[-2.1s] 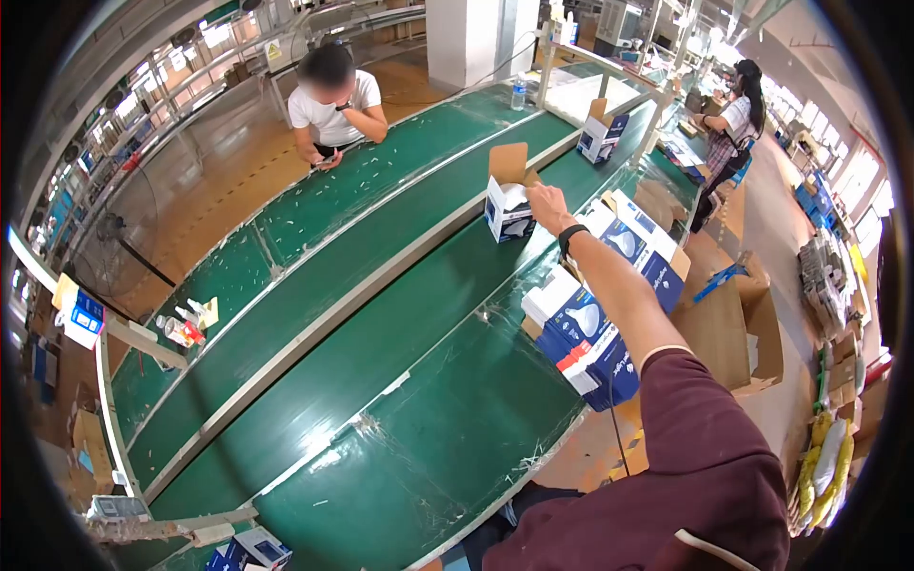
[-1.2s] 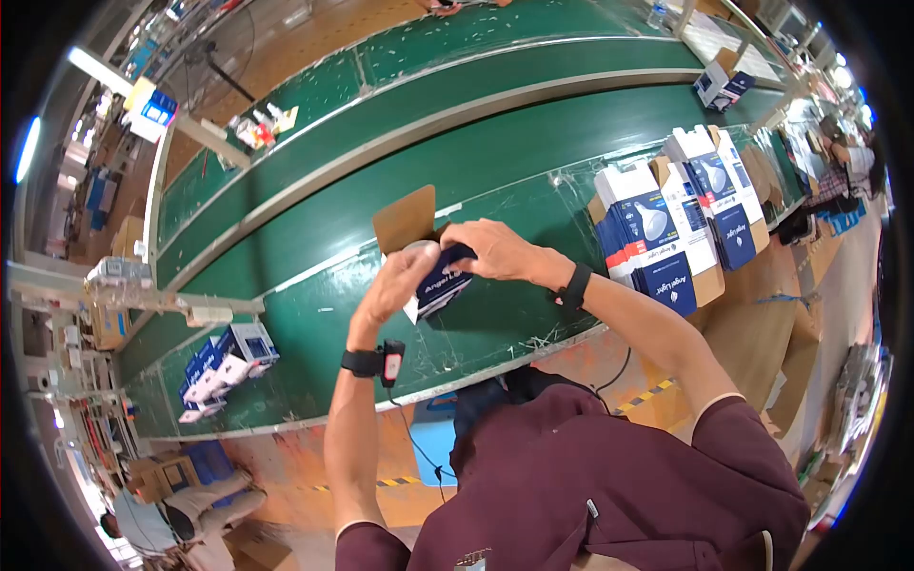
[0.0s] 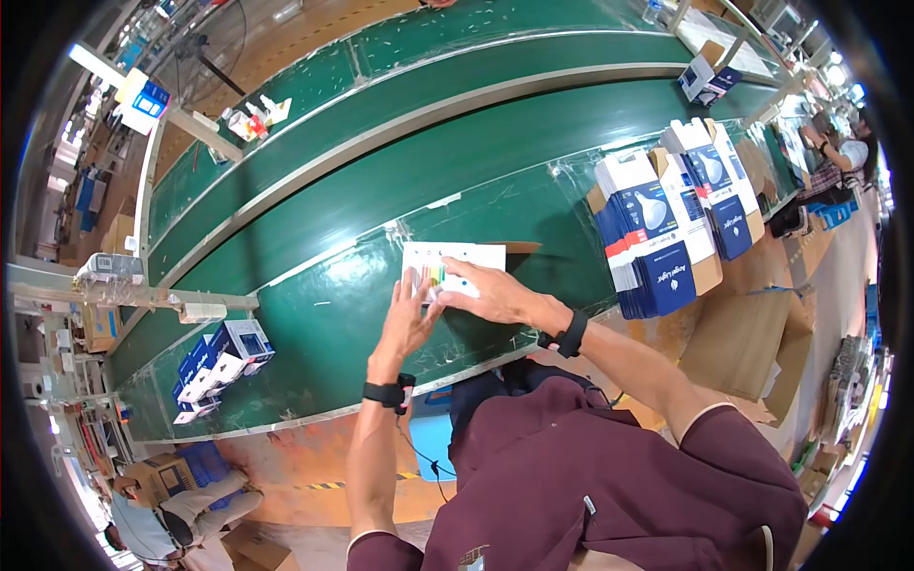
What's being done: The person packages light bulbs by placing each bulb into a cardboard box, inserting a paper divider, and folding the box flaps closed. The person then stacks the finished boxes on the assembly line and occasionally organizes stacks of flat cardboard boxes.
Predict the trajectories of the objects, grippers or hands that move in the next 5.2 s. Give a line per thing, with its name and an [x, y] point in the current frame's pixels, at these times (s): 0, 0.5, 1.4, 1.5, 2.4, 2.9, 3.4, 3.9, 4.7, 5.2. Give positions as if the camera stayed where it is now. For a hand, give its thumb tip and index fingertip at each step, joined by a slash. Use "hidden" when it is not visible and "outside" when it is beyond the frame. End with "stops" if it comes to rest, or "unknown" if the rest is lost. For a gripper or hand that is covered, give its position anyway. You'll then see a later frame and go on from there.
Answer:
blue and white light bulb box: [446, 277] [456, 274] [439, 263] [441, 258] [446, 260] [453, 255] [447, 252] [447, 253] [451, 268] [454, 274]
left hand: [438, 302]/[424, 274] [441, 297]/[414, 270] [392, 283]/[387, 268] [400, 261]/[410, 250] [452, 265]/[455, 261] [401, 224]/[400, 216] [463, 294]/[438, 253] [464, 293]/[452, 283] [454, 309]/[449, 306] [459, 319]/[469, 288]
right hand: [449, 299]/[449, 258] [516, 296]/[514, 287] [445, 265]/[439, 255] [456, 255]/[445, 240] [467, 268]/[455, 215] [467, 255]/[459, 228] [451, 269]/[447, 235] [486, 279]/[481, 273] [488, 245]/[481, 226] [471, 241]/[463, 234]

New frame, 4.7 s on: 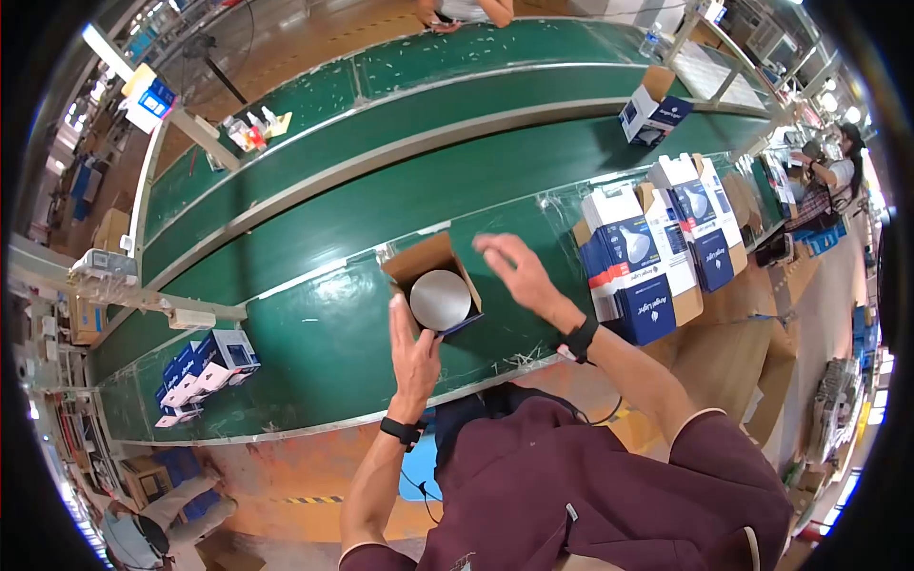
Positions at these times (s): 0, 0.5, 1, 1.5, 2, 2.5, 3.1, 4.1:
blue and white light bulb box: [438, 294] [441, 300] [428, 314] [435, 309] [437, 307] [437, 302] [443, 298] [299, 332]
left hand: [440, 333]/[435, 330] [444, 343]/[455, 314] [433, 348]/[442, 322] [431, 343]/[418, 315] [434, 357]/[435, 320] [423, 325]/[409, 309] [429, 271]/[409, 260] [216, 437]/[225, 435]
right hand: [475, 275]/[470, 255] [459, 269]/[451, 261] [445, 345]/[417, 305] [447, 324]/[436, 325] [467, 341]/[461, 326] [456, 309]/[467, 280] [446, 298]/[458, 274] [300, 332]/[318, 302]

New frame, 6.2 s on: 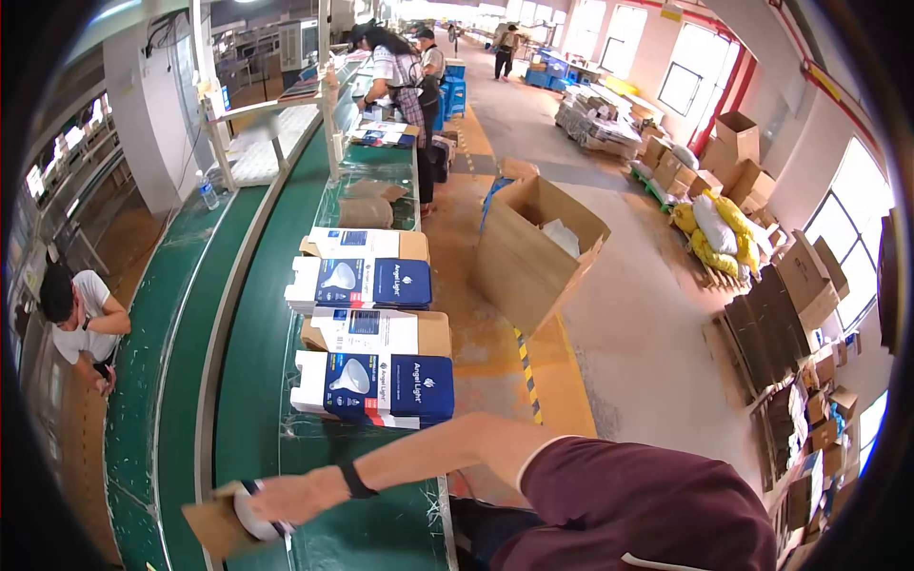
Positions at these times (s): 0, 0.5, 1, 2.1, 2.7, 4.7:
blue and white light bulb box: hidden [323, 553] hidden [350, 564] [354, 564] [328, 566]

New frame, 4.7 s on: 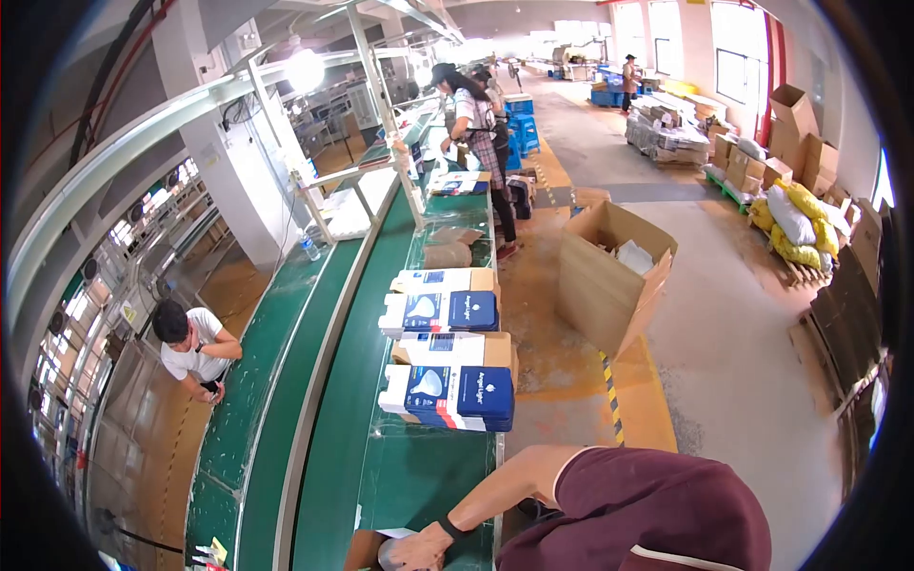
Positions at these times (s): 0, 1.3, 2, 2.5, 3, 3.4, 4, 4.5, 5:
blue and white light bulb box: [388, 552] [399, 554] [394, 558] [398, 564] [398, 560] [399, 554] [399, 553] [401, 560] [404, 570]
left hand: outside/[387, 568] outside/[402, 552] [428, 570]/[404, 555] outside/[401, 570] outside [382, 552]/[359, 554] [391, 564]/outside [390, 566]/outside outside
right hand: outside/[404, 568] [393, 546]/[383, 529] [405, 564]/[383, 562] [407, 560]/[405, 567] [401, 547]/[388, 536] [399, 542]/[390, 528] [392, 539]/[387, 527] [394, 555]/[385, 530] [396, 567]/[390, 548]

